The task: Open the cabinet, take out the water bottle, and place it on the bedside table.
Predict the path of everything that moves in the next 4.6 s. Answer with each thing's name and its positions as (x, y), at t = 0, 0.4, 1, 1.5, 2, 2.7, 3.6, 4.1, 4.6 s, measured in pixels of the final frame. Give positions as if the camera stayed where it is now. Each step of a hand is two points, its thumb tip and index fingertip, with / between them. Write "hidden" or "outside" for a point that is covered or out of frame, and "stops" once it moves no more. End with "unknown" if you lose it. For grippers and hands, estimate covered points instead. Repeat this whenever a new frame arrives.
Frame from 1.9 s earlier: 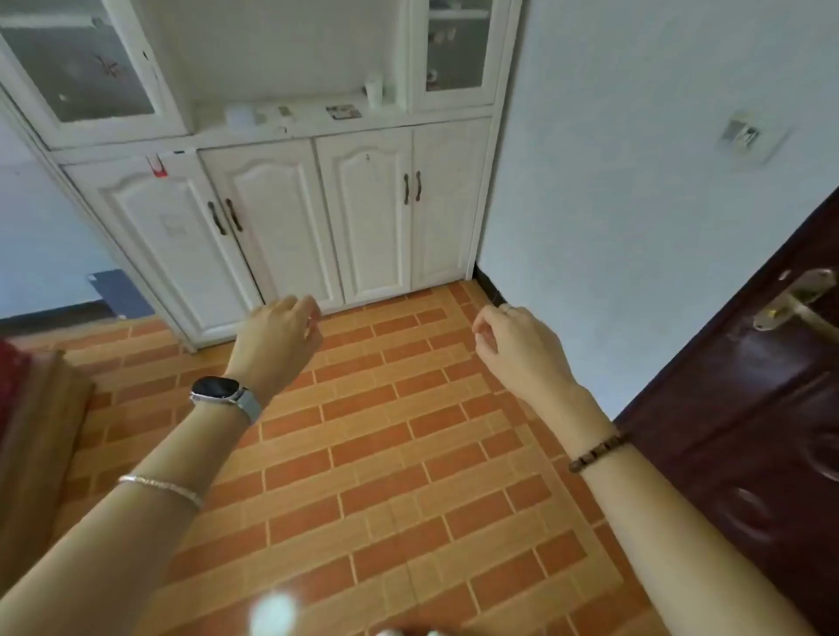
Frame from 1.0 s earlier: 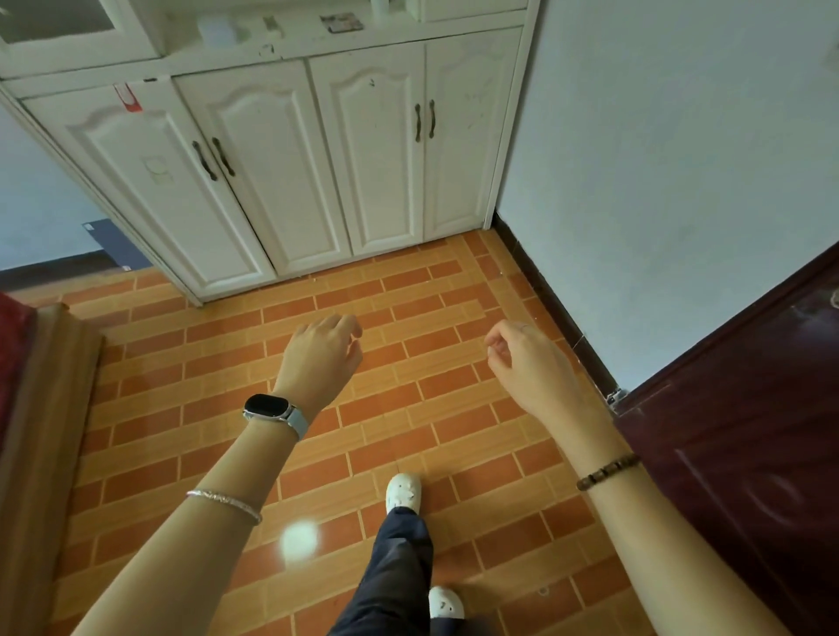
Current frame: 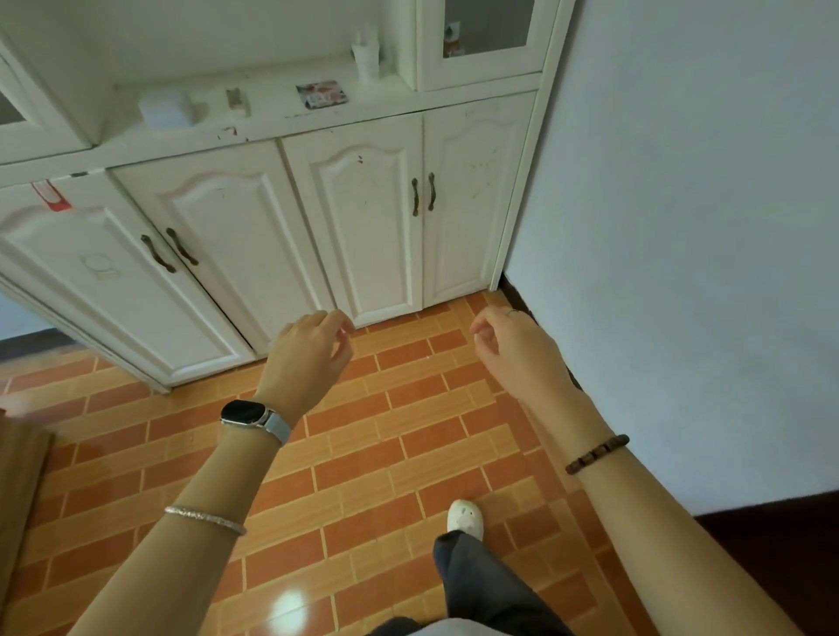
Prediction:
white glass-panel cabinet door: (485, 33) (485, 33) (485, 33) (485, 33) (485, 33) (485, 33) outside outside outside
left hand: (346, 337)/(350, 332) (383, 239)/(386, 235) (386, 133)/(389, 131) (397, 80)/(401, 78) outside outside outside outside outside
right hand: (478, 333)/(474, 328) (489, 242)/(484, 239) (470, 135)/(467, 133) (480, 76)/(478, 74) outside outside outside outside outside

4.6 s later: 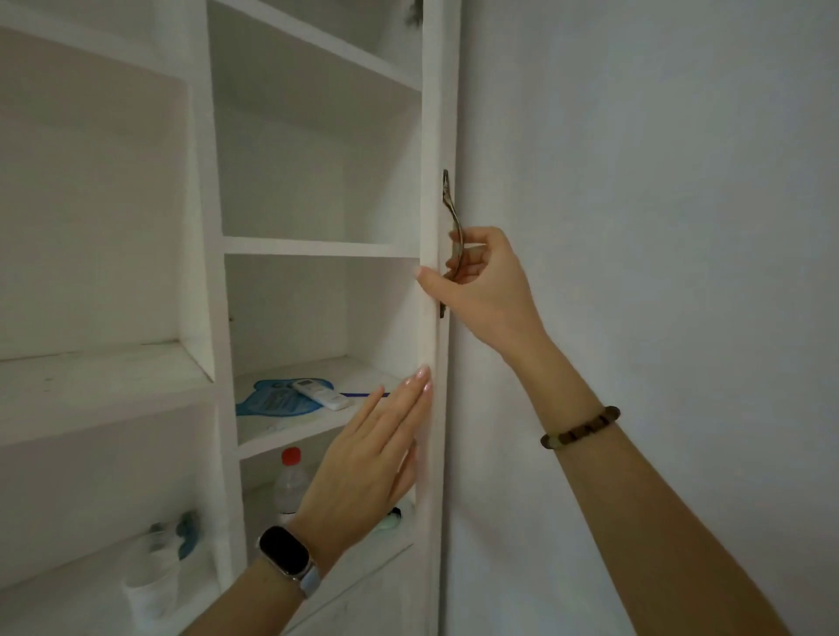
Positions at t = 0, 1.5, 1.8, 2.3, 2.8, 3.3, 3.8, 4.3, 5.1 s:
white glass-panel cabinet door: (438, 243) (524, 258) (446, 460) (446, 460) (446, 460) (446, 460) (446, 460) (446, 460) hidden
red-capped water bottle: (291, 496) (291, 496) (291, 496) (291, 496) (291, 496) (291, 497) (290, 497) (296, 513) outside
left hand: (411, 445)/(424, 384) (595, 421)/(605, 374) (484, 453)/(486, 439) (309, 538)/(309, 542) (295, 569)/(296, 557) (298, 566)/(280, 537) (293, 572)/(281, 539) (303, 591)/(283, 556) outside
right hand: (417, 262)/(454, 230) (637, 283)/(638, 241) (539, 352)/(535, 333) (390, 461)/(390, 459) (344, 511)/(346, 502) (274, 495)/(290, 472) (270, 491)/(285, 478) (274, 508)/(286, 490) outside

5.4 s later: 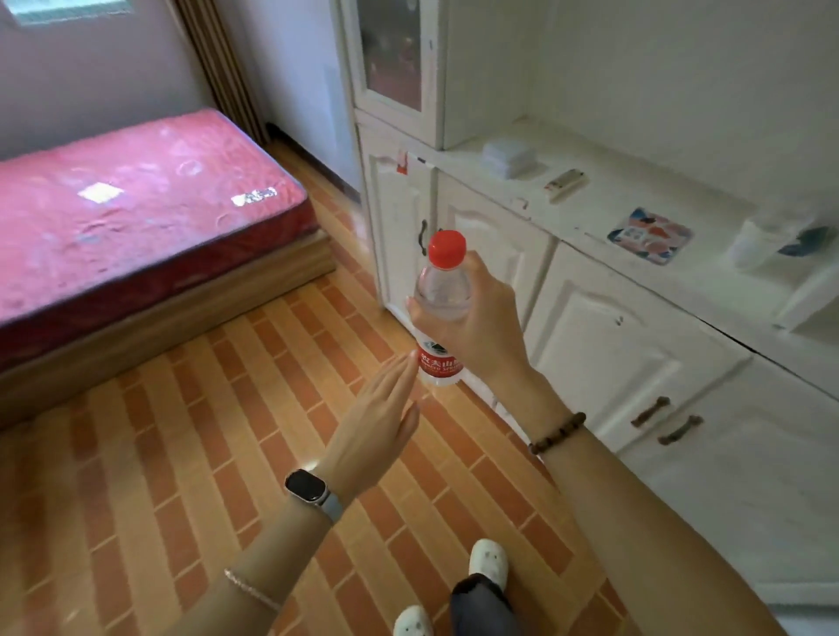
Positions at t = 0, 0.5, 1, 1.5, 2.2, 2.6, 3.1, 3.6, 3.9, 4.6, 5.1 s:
red-capped water bottle: (443, 309) (167, 360) outside outside outside outside outside outside outside outside outside
left hand: (421, 402)/(417, 352) (194, 451)/(172, 410) (66, 425)/(14, 396) outside outside outside outside outside outside outside outside
right hand: (404, 298)/(436, 266) (94, 371)/(127, 327) outside outside outside outside outside outside outside outside outside

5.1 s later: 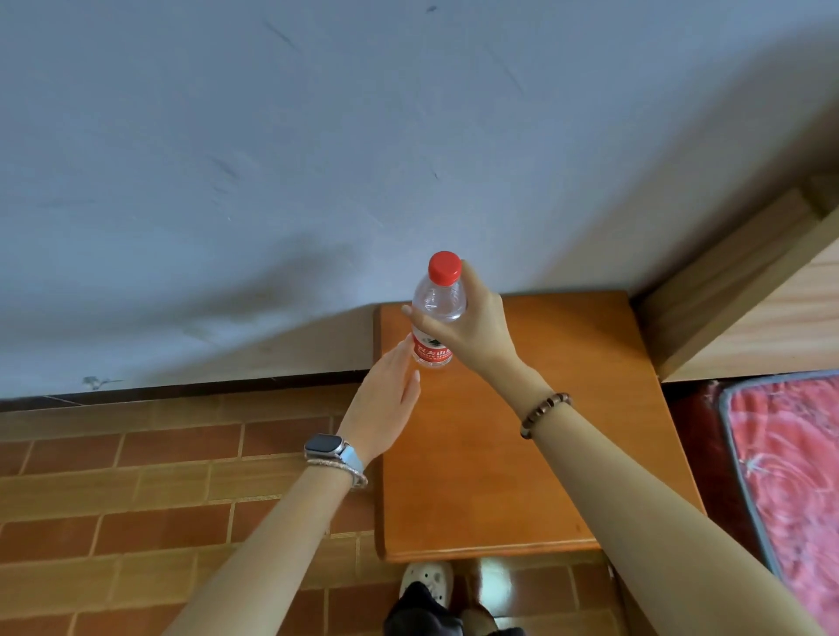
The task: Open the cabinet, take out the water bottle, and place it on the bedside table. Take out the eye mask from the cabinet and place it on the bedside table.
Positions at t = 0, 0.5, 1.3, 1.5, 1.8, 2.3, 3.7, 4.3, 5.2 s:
left hand: (421, 366)/(416, 325) (420, 358)/(412, 320) (426, 368)/(414, 324) (412, 373)/(406, 333) (393, 392)/(401, 368) (348, 584)/(375, 518) unknown
right hand: (405, 306)/(434, 278) (399, 304)/(425, 275) (424, 299)/(433, 266) (436, 303)/(448, 264) (557, 315)/(538, 295) outside unknown

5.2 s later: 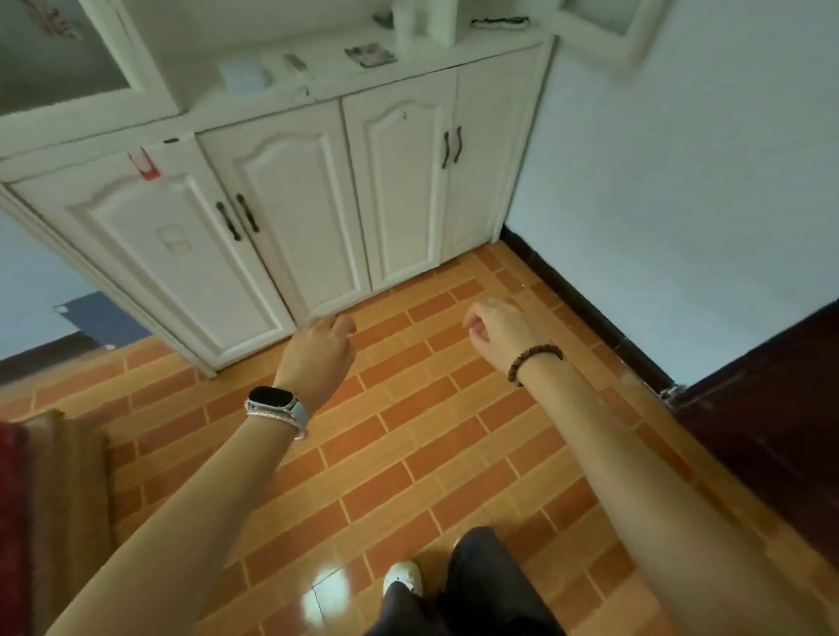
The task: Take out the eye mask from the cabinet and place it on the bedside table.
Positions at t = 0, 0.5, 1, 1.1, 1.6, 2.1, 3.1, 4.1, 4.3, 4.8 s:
left hand: (345, 335)/(350, 325) (474, 242)/(479, 240) (508, 186)/(507, 186) (508, 175)/(509, 174) (507, 112)/(510, 112) (514, 75)/(516, 75) (511, 8)/(514, 4) (475, 31)/(477, 25) (477, 22)/(476, 22) (475, 10)/(475, 10)
right hand: (473, 327)/(467, 325) (572, 250)/(566, 244) (591, 193)/(585, 192) (588, 182)/(582, 182) (574, 121)/(568, 123) (564, 77)/(558, 78) (548, 5)/(543, 4) (530, 16)/(522, 18) (529, 18)/(522, 18) (533, 7)/(527, 4)

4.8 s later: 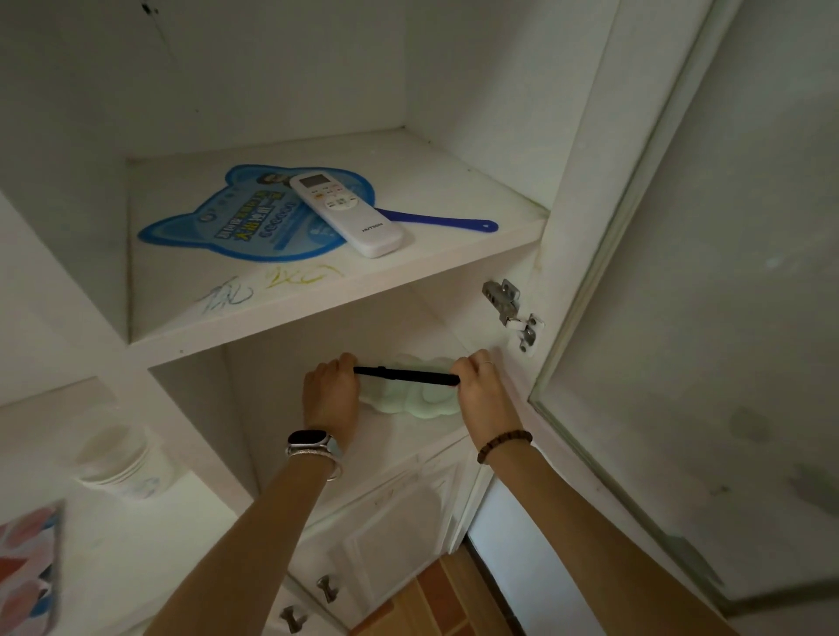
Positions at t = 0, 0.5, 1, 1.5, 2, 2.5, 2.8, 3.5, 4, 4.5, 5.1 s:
pale green eye mask with black strap: (409, 386) (411, 409) (383, 489) outside outside hidden hidden hidden hidden hidden hidden
left hand: (344, 376)/(348, 367) (332, 408)/(350, 389) (302, 517)/(302, 480) outside unknown
right hand: (469, 384)/(457, 375) (474, 412)/(465, 397) (444, 472)/(443, 446) outside outside unknown

